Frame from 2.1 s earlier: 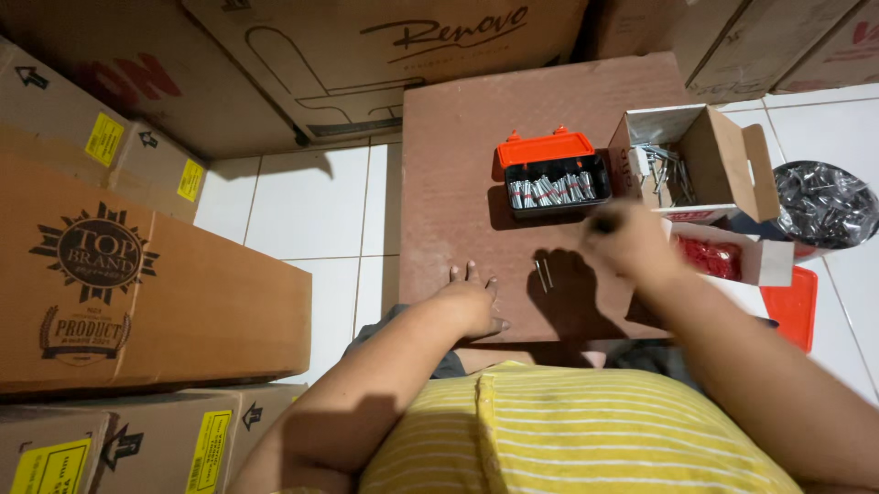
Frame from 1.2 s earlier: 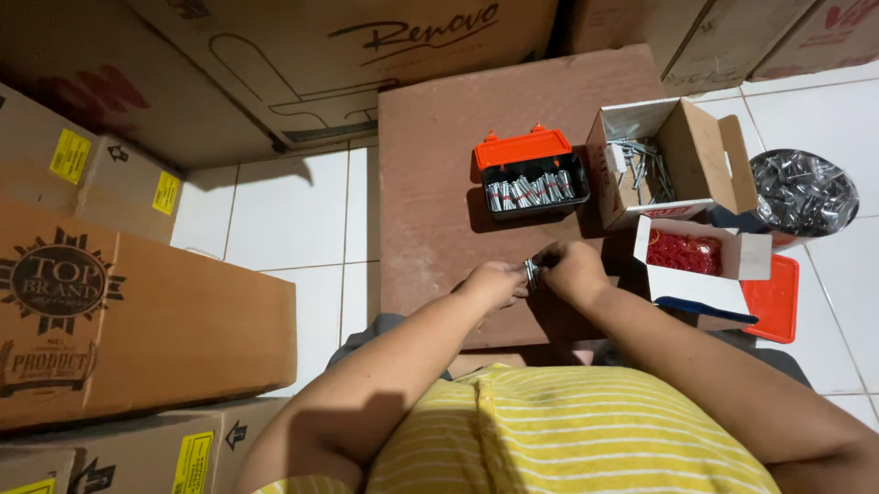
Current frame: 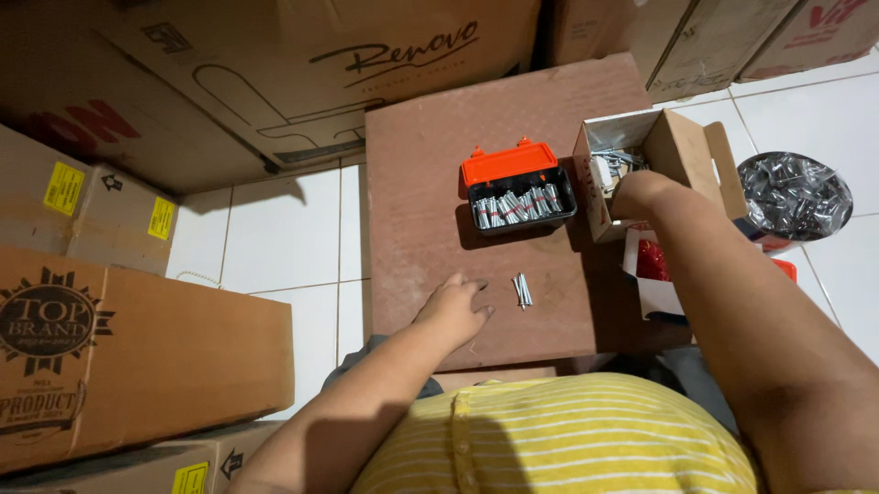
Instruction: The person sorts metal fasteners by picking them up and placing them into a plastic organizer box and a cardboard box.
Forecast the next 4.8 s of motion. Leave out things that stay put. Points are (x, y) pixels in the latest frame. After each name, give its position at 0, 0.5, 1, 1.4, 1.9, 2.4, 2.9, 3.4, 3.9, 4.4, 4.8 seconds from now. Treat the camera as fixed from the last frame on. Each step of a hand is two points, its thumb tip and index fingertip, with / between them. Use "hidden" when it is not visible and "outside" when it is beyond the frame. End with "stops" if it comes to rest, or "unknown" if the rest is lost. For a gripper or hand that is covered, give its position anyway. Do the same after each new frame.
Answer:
left hand: (487, 308)/(484, 285) (487, 313)/(483, 286) (496, 300)/(494, 292) (500, 300)/(501, 291) (505, 299)/(506, 289) (502, 294)/(508, 282) (502, 298)/(505, 285) (505, 295)/(503, 285) stops
right hand: (620, 205)/(625, 216) (625, 192)/(636, 197) (513, 295)/(515, 280) (511, 287)/(512, 274) (597, 182)/(596, 173) (609, 186)/(620, 190) (612, 189)/(619, 187) (557, 235)/(550, 223) (509, 279)/(512, 271) (517, 293)/(524, 284) (615, 168)/(625, 154)

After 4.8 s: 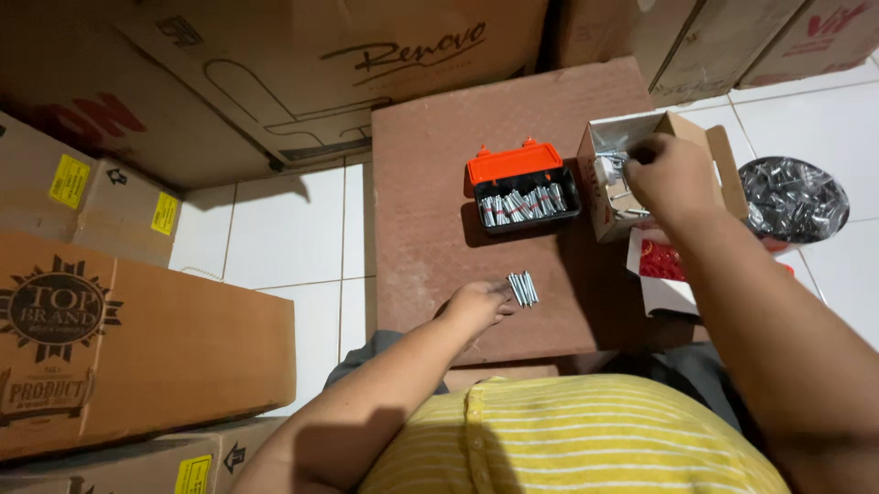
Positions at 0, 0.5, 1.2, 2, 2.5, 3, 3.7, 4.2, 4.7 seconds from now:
bundle of silver nails: (522, 288) (522, 288) (522, 288) (522, 288) (522, 288) (525, 288) (517, 286) (516, 280) (506, 277)
left hand: (514, 293)/(510, 282) (510, 295)/(506, 281) (507, 296)/(506, 281) (507, 295)/(509, 286) (519, 293)/(512, 282) (519, 294)/(512, 284) (521, 297)/(516, 287) (518, 293)/(514, 281) (513, 268)/(517, 265)
right hand: (622, 168)/(631, 155) (621, 215)/(632, 213) (611, 211)/(623, 213) (635, 196)/(629, 191) (526, 287)/(529, 278) (541, 285)/(542, 278) (525, 293)/(523, 285) (512, 285)/(517, 275) (514, 289)/(515, 280)

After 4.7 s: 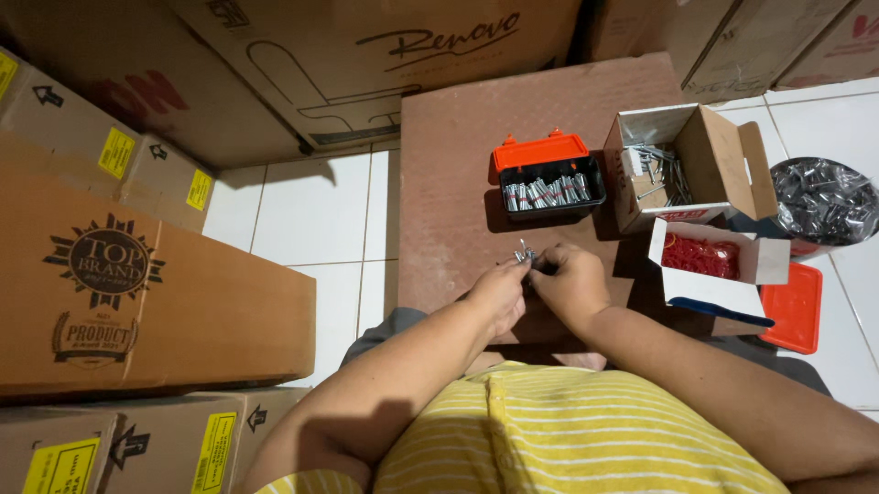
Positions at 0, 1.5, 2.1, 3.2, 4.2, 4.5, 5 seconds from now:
bundle of silver nails: (526, 259) (537, 297) (535, 293) (532, 281) (523, 273) stops
left hand: (534, 251)/(537, 249) (538, 316)/(536, 314) (537, 306)/(532, 310) (534, 294)/(530, 297) (530, 281)/(529, 289) (530, 284)/(528, 292) (534, 285)/(535, 291)
right hand: (533, 270)/(535, 262) (537, 320)/(525, 289) (528, 297)/(525, 288) (532, 278)/(533, 265) (689, 263)/(692, 248) (703, 260)/(697, 258) (698, 243)/(703, 243)

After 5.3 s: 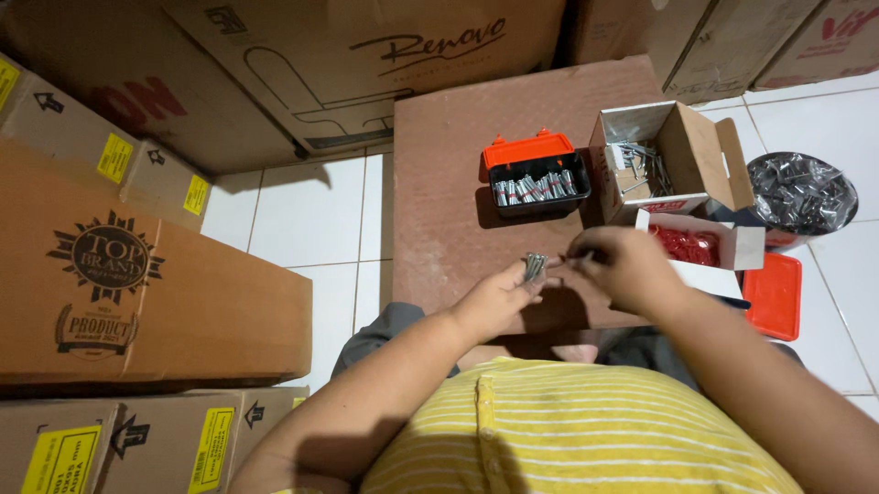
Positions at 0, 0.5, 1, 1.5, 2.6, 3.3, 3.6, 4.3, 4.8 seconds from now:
bundle of silver nails: (533, 268) (530, 273) (522, 269) (523, 265) (543, 285) (509, 256) (502, 255) (543, 276) (508, 247)
red rubber band: (562, 261) (546, 278) (543, 264) (540, 287) (535, 287) (526, 266) (526, 272) (538, 277) (528, 263)
left hand: (550, 274)/(556, 271) (540, 284)/(538, 290) (541, 273)/(543, 276) (534, 276)/(528, 285) (530, 304)/(533, 306) (517, 264)/(519, 276) (511, 261)/(518, 269) (535, 288)/(543, 280) (515, 255)/(518, 262)
right hand: (577, 267)/(573, 257) (548, 276)/(554, 277) (551, 272)/(556, 271) (573, 255)/(565, 264) (539, 301)/(536, 289) (539, 267)/(540, 273) (597, 250)/(581, 255) (541, 288)/(531, 269) (548, 282)/(563, 288)

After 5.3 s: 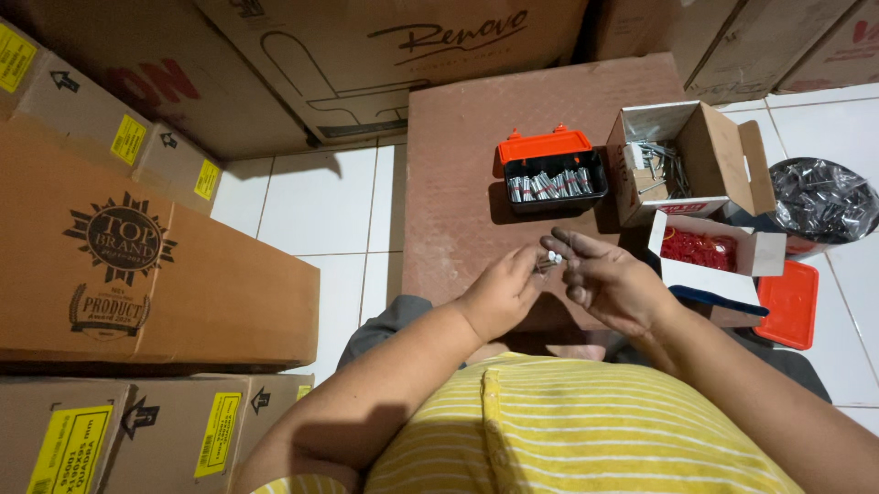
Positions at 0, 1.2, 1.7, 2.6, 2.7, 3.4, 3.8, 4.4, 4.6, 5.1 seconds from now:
bundle of silver nails: (548, 259) (529, 245) (555, 276) (540, 247) (540, 244) (561, 265) (565, 278) (540, 236) (543, 236) (562, 281)
red rubber band: (563, 247) (549, 264) (572, 258) (553, 256) (552, 260) (577, 247) (558, 278) (549, 263) (561, 260) (559, 280)
left hand: (543, 271)/(550, 251) (537, 256)/(544, 263) (546, 281)/(543, 272) (543, 259)/(545, 281) (544, 259)/(545, 281) (554, 279)/(549, 266) (555, 294)/(545, 289) (542, 249)/(550, 259) (548, 247)/(548, 269) (540, 286)/(542, 274)
right hand: (570, 269)/(552, 234) (589, 286)/(591, 299) (575, 281)/(560, 244) (577, 262)/(570, 239) (571, 272)/(571, 267) (582, 262)/(564, 232) (557, 296)/(547, 268) (562, 290)/(571, 295) (606, 249)/(597, 246) (578, 297)/(568, 281)

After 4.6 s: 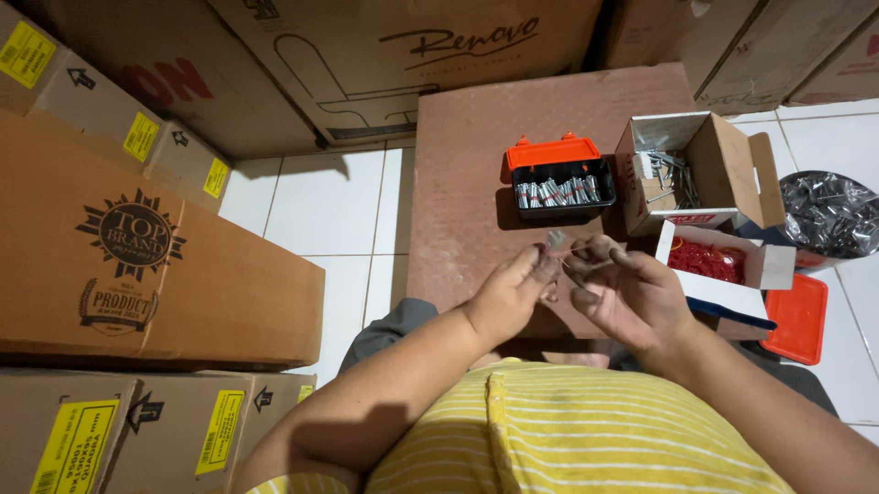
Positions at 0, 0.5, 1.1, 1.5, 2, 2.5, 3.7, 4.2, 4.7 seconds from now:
bundle of silver nails: (552, 243) (569, 289) (573, 287) (563, 292) (547, 291) (586, 209) (593, 189) stops
red rubber band: (570, 268) (568, 287) (568, 287) (562, 292) hidden hidden hidden hidden hidden
left hand: (557, 254)/(557, 276) (548, 293)/(551, 281) (545, 297)/(545, 289) (539, 303)/(543, 293) (527, 293)/(531, 290) (510, 282)/(499, 268) (507, 304)/(492, 267) stops
right hand: (616, 257)/(607, 255) (587, 305)/(577, 289) (562, 300)/(561, 281) (561, 300)/(562, 285) (553, 306)/(553, 285) (593, 223)/(600, 208) (674, 191)/(674, 187) (649, 197)/(655, 201) (640, 202)/(648, 199)

